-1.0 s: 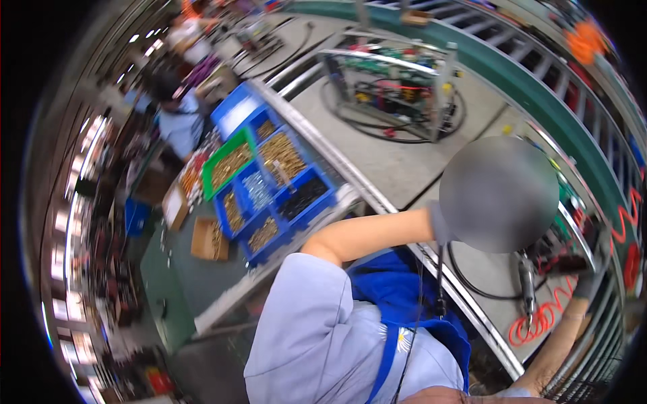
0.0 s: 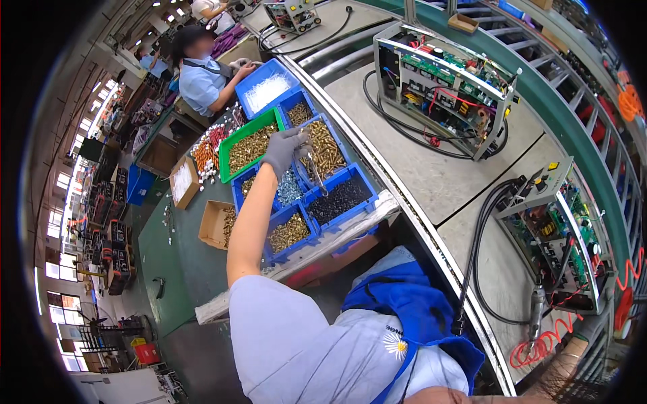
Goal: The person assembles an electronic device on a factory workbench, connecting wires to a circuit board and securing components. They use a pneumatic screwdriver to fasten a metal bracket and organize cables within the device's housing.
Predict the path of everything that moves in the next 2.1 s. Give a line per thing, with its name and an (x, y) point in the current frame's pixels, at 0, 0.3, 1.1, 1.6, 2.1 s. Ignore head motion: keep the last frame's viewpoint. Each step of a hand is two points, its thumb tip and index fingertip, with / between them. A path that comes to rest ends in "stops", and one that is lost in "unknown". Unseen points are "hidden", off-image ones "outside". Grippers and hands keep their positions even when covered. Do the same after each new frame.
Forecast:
left hand: (305, 134)/(308, 131) (307, 135)/(310, 130) (425, 151)/(436, 141) (523, 308)/(520, 314) (503, 298)/(498, 307)
right hand: (611, 298)/(613, 286) (610, 312)/(613, 299) (570, 304)/(586, 279) (515, 319)/(517, 314) (510, 315)/(505, 314)

